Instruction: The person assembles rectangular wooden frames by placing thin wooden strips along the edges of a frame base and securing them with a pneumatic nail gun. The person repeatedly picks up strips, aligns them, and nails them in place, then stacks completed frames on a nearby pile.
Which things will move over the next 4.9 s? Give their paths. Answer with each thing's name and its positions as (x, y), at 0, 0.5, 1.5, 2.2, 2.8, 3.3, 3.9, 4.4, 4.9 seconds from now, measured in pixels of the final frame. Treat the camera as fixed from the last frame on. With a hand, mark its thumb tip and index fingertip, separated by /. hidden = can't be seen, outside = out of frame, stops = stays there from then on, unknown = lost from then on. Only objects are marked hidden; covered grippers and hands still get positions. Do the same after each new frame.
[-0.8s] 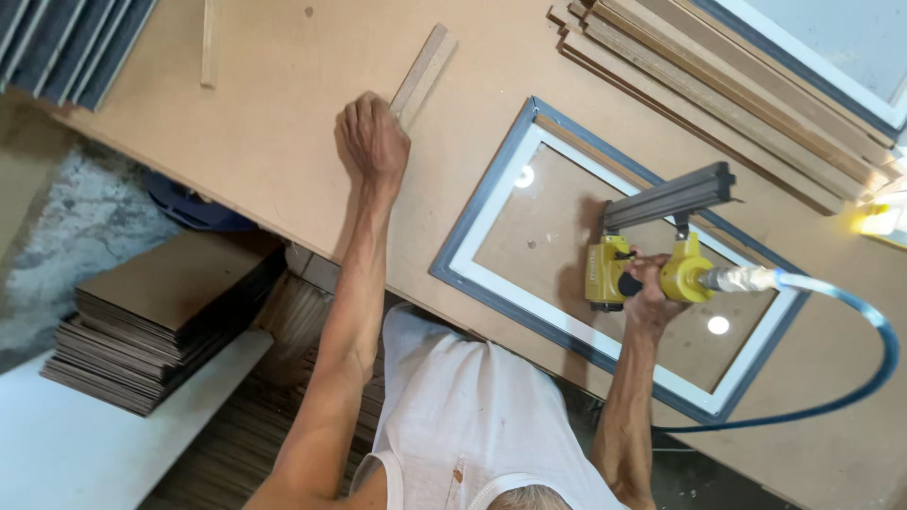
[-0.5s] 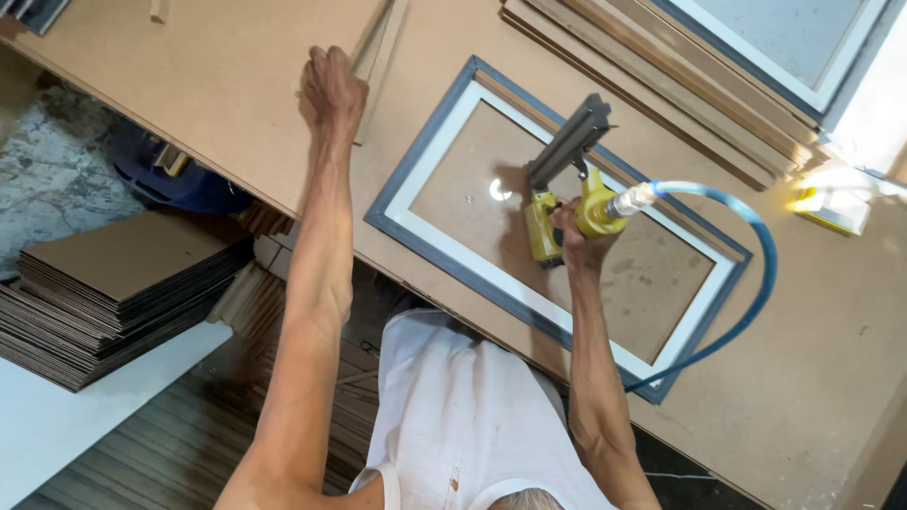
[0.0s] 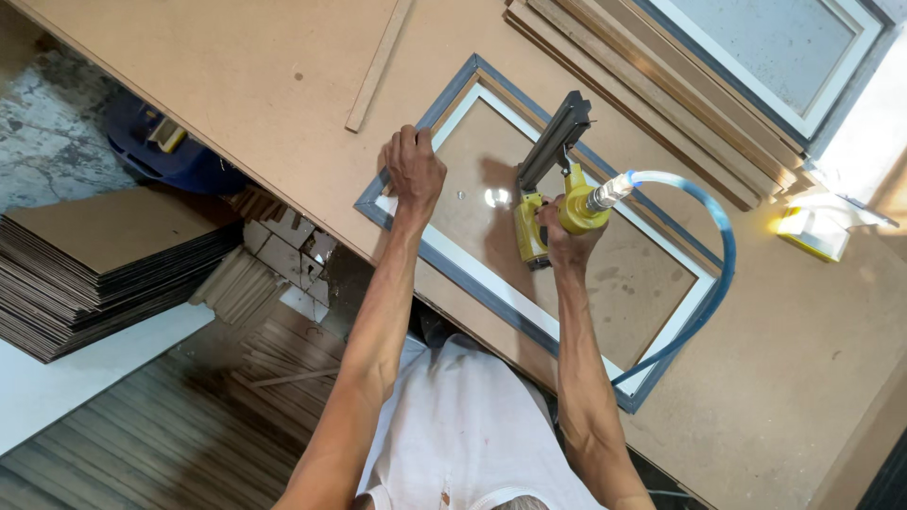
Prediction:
yellow pneumatic nail gun: (556, 195) (545, 147) (531, 130) (492, 171) (592, 267) (751, 461) (755, 462) (748, 470) (756, 476)
gray and white rectangular frame: (546, 234) (546, 234) (546, 234) (546, 234) (525, 218) (557, 252) (593, 292) (562, 279) (562, 279)
short wooden strip: (429, 130) (428, 131) (437, 142) (417, 168) (427, 136) (580, 253) (754, 387) (687, 382) (687, 382)
long wooden strip: (626, 113) (626, 113) (626, 113) (626, 113) (626, 113) (626, 113) (626, 113) (620, 132) (599, 164)
left hand: (424, 145)/(430, 131) (430, 144)/(433, 133) (440, 154)/(438, 140) (413, 187)/(409, 176) (406, 167)/(396, 132) unknown
right hand: (550, 204)/(555, 201) (544, 165)/(548, 160) (545, 155)/(546, 149) (508, 193)/(505, 187) (593, 290)/(603, 282) (751, 466)/(758, 475) (755, 457)/(770, 464) (760, 473)/(776, 482) (772, 475)/(782, 483)

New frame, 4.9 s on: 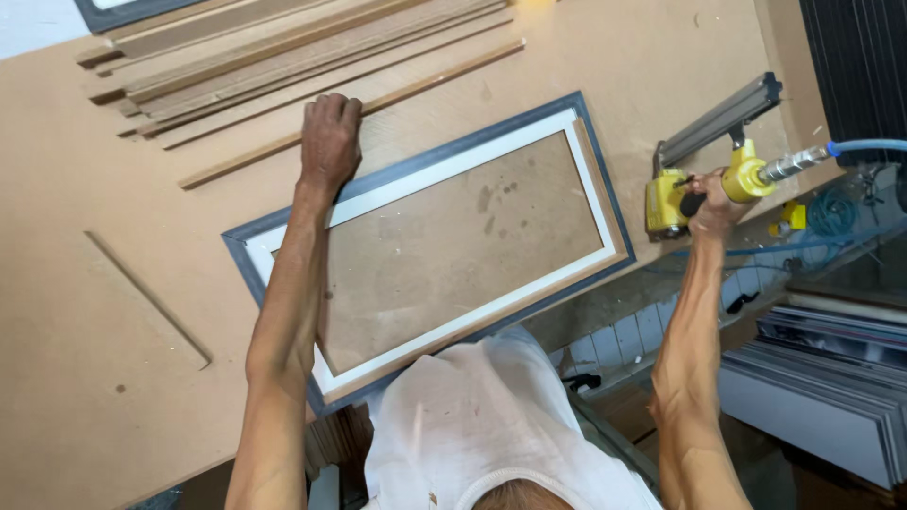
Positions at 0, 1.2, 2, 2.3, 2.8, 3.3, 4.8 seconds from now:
yellow pneumatic nail gun: (704, 177) (703, 181) (651, 169) (601, 165) (603, 177) (523, 197) (407, 245)
long wooden strip: (354, 113) (423, 166) (401, 189) (394, 193) (401, 193) (412, 186) (435, 167)
left hand: (353, 109)/(361, 98) (444, 159)/(449, 146) (457, 165)/(462, 156) (457, 161)/(465, 158) (456, 166)/(465, 162) (430, 171)/(437, 165) (335, 209)/(346, 198)
right hand: (713, 164)/(724, 162) (716, 164)/(739, 154) (655, 185)/(661, 175) (606, 178)/(613, 172) (610, 192)/(614, 181) (529, 218)/(534, 207) (413, 262)/(414, 261)

